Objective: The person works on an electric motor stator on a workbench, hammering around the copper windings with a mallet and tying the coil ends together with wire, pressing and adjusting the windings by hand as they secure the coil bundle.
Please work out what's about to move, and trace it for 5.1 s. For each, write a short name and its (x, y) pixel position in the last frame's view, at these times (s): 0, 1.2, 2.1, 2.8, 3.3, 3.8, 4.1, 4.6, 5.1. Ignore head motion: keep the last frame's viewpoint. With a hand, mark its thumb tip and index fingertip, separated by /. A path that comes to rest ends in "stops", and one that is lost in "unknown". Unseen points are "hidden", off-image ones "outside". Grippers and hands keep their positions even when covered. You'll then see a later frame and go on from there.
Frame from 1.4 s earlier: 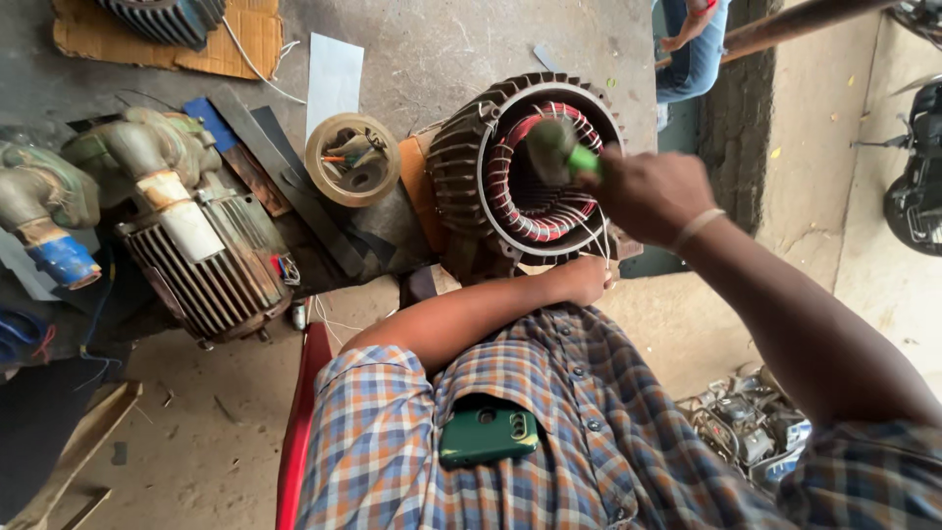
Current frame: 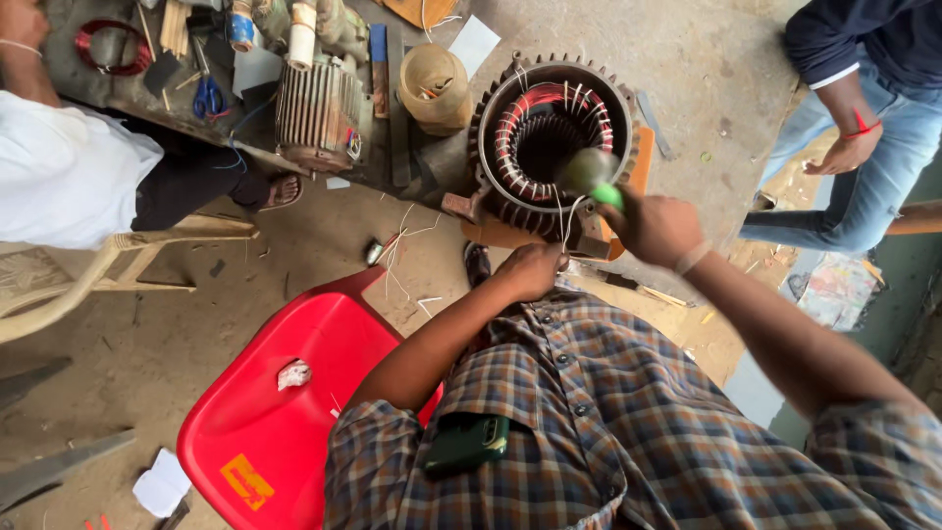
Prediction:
mallet with green handle: (593, 180) (610, 145) (585, 76) stops
white binding string: (567, 224) (563, 217) (563, 209) (586, 254) (571, 202) (563, 166) (547, 150) (568, 205) (587, 255)
left hand: (562, 259)/(559, 258) (558, 257)/(556, 256) (592, 285)/(587, 264) (562, 203)/(573, 200) (572, 164)/(579, 164) (585, 142)/(564, 125) (566, 80)/(542, 73) (661, 222)/(720, 210) (571, 192)/(573, 192)
right hand: (603, 201)/(618, 185) (617, 175)/(638, 153) (563, 210)/(558, 198) (575, 228)/(572, 213) (572, 223)/(572, 214) (558, 243)/(564, 208) (553, 241)/(563, 203) (603, 207)/(607, 187) (585, 240)/(577, 225)

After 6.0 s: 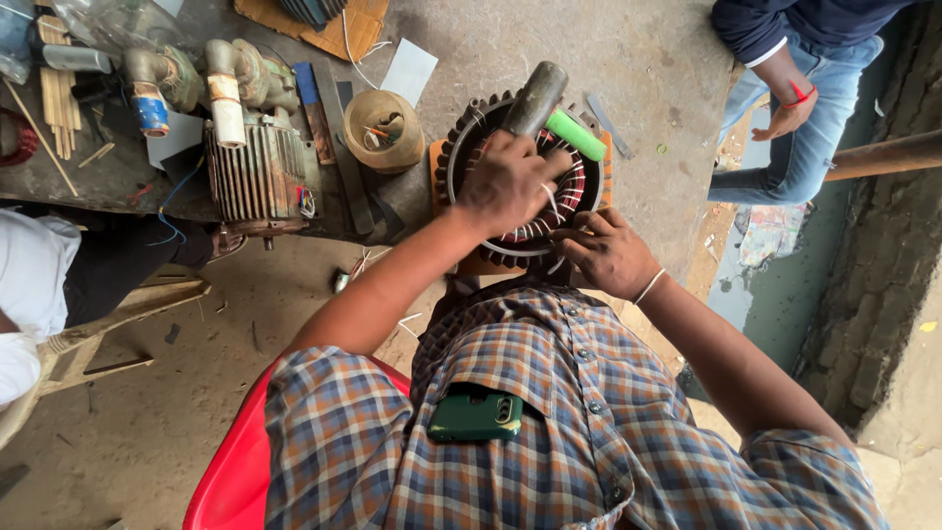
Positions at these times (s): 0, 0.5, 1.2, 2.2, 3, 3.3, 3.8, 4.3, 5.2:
mallet with green handle: (549, 113) (549, 113) (549, 113) (632, 253) (676, 162) (581, 151) (557, 160) (542, 179) (622, 135)
white binding string: (552, 199) (520, 187) (576, 213) (569, 199) (592, 208) (601, 239) (624, 255) (627, 256) (563, 227)
left hand: (553, 189)/(564, 166) (517, 124)/(519, 111) (539, 201)/(533, 197) (510, 172)/(511, 176) (578, 221)/(565, 231) (620, 275)/(614, 289) (641, 293)/(634, 302) (643, 298)/(635, 303) (571, 264)/(567, 258)
right hand: (568, 266)/(558, 244) (560, 268)/(559, 244) (644, 209)/(631, 220) (602, 250)/(605, 230) (668, 189)/(670, 177) (619, 178)/(635, 170) (584, 179)/(603, 172) (572, 202)/(598, 186) (604, 143)/(606, 149)

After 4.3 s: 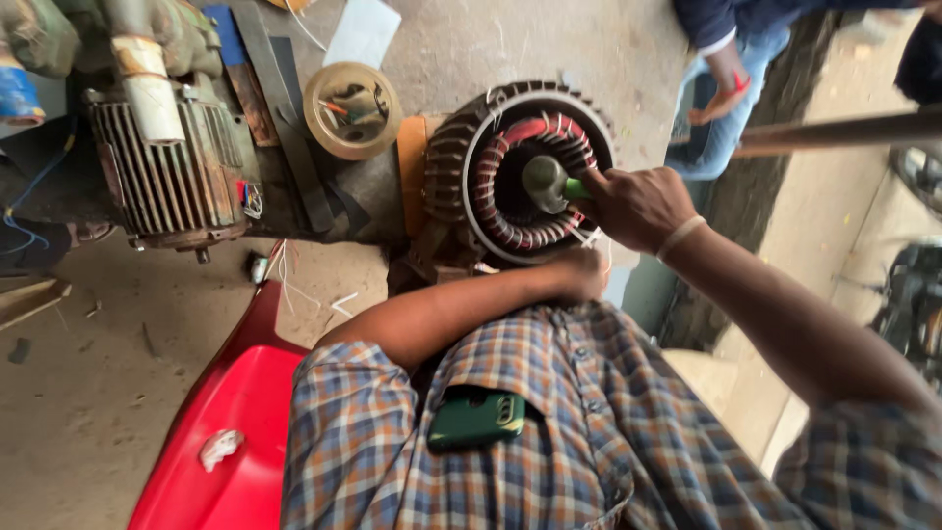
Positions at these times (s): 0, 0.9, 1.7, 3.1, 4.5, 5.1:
mallet with green handle: (556, 185) (590, 118) (609, 158) stops
white binding string: (592, 240) (553, 224) hidden (538, 169) (557, 220) (538, 172)
left hand: (608, 280)/(599, 284) (562, 261)/(554, 253) (636, 237)/(634, 227) (544, 135)/(532, 114) (520, 180)/(523, 170) (520, 144)/(536, 116)
right hand: (574, 204)/(600, 187) (571, 125)/(570, 130) (559, 220)/(554, 217) (573, 228)/(558, 222) (571, 216)/(558, 207) (580, 214)/(560, 210)

